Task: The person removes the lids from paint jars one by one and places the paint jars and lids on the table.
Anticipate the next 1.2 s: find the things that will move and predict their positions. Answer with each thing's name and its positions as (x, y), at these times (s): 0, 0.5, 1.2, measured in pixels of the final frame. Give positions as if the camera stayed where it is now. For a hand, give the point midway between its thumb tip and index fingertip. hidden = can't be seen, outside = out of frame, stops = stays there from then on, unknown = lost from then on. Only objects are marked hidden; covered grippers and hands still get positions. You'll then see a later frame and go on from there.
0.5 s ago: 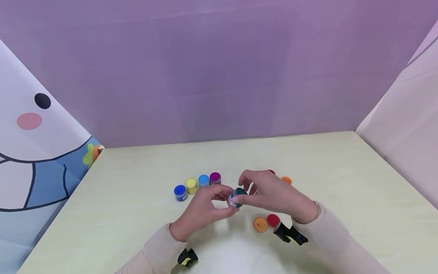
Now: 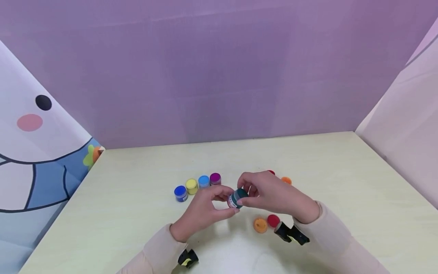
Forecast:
dark green jar lid: (241, 196) (243, 192) (251, 185)
right hand: (238, 200) (240, 196) (248, 189)

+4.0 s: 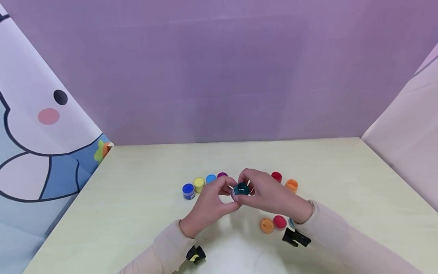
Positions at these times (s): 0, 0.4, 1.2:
dark green paint jar: (240, 191) (240, 191) (250, 174)
left hand: (239, 195) (238, 194) (232, 187)
right hand: (236, 195) (235, 195) (246, 178)

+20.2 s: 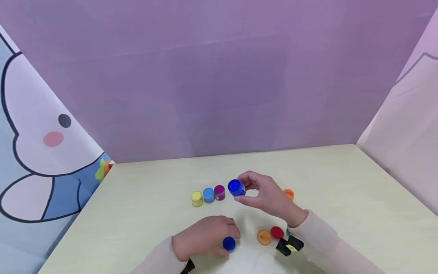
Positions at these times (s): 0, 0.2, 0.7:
dark blue paint jar: (237, 189) (238, 191) (237, 201)
left hand: (233, 249) (231, 242) (230, 213)
right hand: (234, 192) (234, 195) (232, 203)

